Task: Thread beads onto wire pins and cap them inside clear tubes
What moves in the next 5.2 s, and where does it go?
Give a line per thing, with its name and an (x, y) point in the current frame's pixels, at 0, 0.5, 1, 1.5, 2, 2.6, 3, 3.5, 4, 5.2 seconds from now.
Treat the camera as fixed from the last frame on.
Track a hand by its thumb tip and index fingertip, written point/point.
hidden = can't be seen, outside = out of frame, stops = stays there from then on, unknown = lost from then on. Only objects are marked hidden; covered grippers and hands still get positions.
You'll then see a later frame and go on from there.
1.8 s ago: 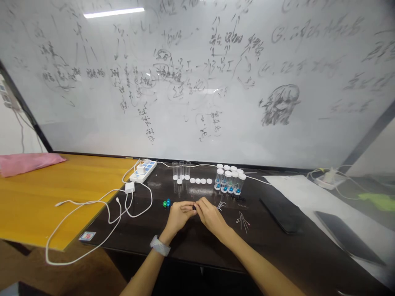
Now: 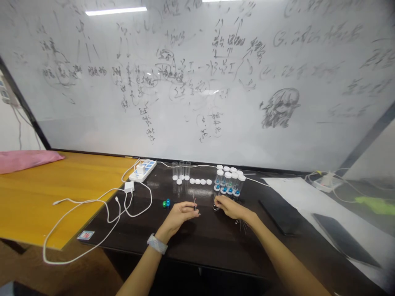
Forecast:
short white wire rod: hidden (213, 199) (200, 201) (199, 204) hidden hidden hidden hidden hidden hidden
right hand: (220, 205)/(218, 208) (212, 198)/(210, 201) (200, 202)/(198, 200) (200, 203)/(197, 202) (198, 204)/(198, 207) (196, 205)/(197, 204) (202, 204)/(196, 206) (199, 204)/(198, 206) (199, 206)/(196, 208) (200, 208)/(197, 211)

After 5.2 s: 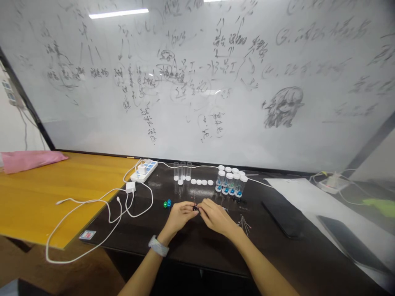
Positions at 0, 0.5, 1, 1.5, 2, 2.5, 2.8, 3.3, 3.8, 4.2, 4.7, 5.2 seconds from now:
short white wire rod: hidden hidden hidden hidden hidden (197, 205) (197, 206) (196, 206) (206, 206) (211, 209) (211, 209) hidden
thin metal wire pin: hidden hidden hidden hidden hidden hidden hidden hidden hidden hidden (240, 205) (207, 200)
left hand: (200, 212)/(197, 206) (199, 212)/(196, 206) (200, 212)/(197, 205) (199, 212)/(196, 206) (200, 212)/(197, 206) (198, 210)/(194, 204) (197, 210)/(193, 205) (196, 212)/(193, 206) (196, 210)/(192, 204) (194, 205)/(190, 203) stops
right hand: (201, 209)/(198, 212) (201, 207)/(199, 209) (200, 207)/(199, 210) (200, 207)/(199, 209) (199, 206)/(199, 211) (199, 202)/(199, 205) (199, 201)/(201, 203) (199, 203)/(199, 204) (210, 203)/(209, 207) (221, 200)/(219, 202) (238, 200)/(237, 200) (206, 200)/(207, 202)

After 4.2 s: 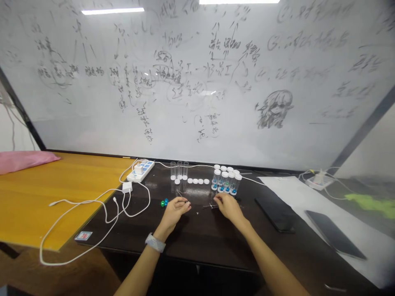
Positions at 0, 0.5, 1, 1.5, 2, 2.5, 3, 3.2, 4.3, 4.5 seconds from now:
thin metal wire pin: hidden (235, 203) (204, 198) (197, 199) (194, 202) (193, 204) (195, 205) (194, 205) hidden hidden
right hand: (217, 198)/(215, 200) (233, 198)/(232, 198) (203, 198)/(204, 200) (199, 201)/(194, 196) (194, 205)/(196, 203) (194, 205)/(194, 202) (197, 199)/(197, 213) (196, 202)/(195, 215) (197, 207)/(196, 209) (199, 204)/(198, 211)

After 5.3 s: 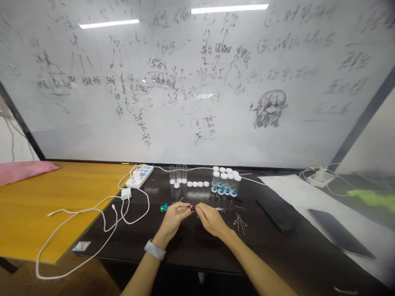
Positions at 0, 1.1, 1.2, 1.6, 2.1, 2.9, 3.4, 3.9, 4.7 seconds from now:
right hand: (198, 209)/(197, 215) (197, 211)/(194, 210) (198, 210)/(195, 210) (198, 211)/(194, 208) stops

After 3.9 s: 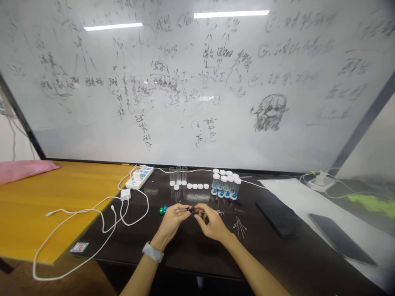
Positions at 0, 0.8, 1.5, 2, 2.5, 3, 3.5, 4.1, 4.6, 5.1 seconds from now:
dark bead with thin white stem: (191, 210) (191, 210) (192, 209) (192, 210) (191, 210) (192, 210) (190, 215) (200, 219) (201, 215) (205, 206)
thin metal wire pin: hidden hidden hidden hidden hidden hidden (194, 208) (198, 208) (202, 208) (210, 199)
clear tube with white base: (177, 180) (177, 180) (177, 180) (177, 180) (177, 180) (177, 180) (177, 180) (177, 180) (177, 178) (191, 207)
left hand: (191, 212)/(189, 207) (191, 212)/(189, 207) (192, 212)/(189, 207) (192, 213)/(189, 207) (192, 212)/(189, 207) (192, 213)/(189, 207) (192, 211)/(196, 206) (181, 187)/(178, 185) (179, 178)/(175, 178) (193, 213)/(192, 204)
right hand: (197, 215)/(194, 207) (198, 213)/(194, 208) (197, 213)/(194, 207) (197, 213)/(194, 210) (197, 213)/(194, 207) (197, 215)/(195, 211) (200, 205)/(196, 204) (200, 206)/(200, 208) (202, 203)/(203, 207) (213, 194)/(212, 192)

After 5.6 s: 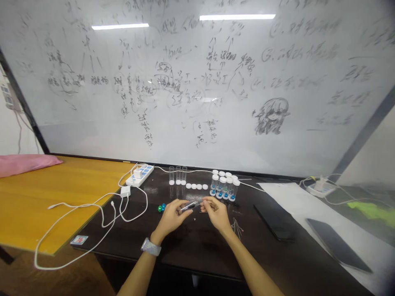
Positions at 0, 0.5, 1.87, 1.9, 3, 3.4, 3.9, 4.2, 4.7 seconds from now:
thin metal wire pin: (202, 201) (198, 203) (212, 199) (212, 199) (205, 194) (195, 202) (196, 201) hidden hidden
clear tube with white base: (188, 206) (188, 206) (183, 205) (183, 205) (187, 207) (188, 209) (189, 208) (183, 212) (181, 211)
left hand: (191, 211)/(191, 203) (191, 211)/(190, 203) (188, 209)/(186, 201) (188, 210)/(186, 201) (193, 215)/(190, 206) (194, 219)/(190, 207) (194, 218)/(190, 207) (193, 216)/(187, 206) (191, 214)/(186, 207)
right hand: (204, 201)/(203, 201) (200, 205)/(198, 202) (216, 200)/(214, 200) (217, 202)/(215, 202) (209, 189)/(208, 191) (196, 200)/(196, 201) (198, 199)/(196, 200) (204, 197)/(202, 191) (205, 193)/(203, 191)

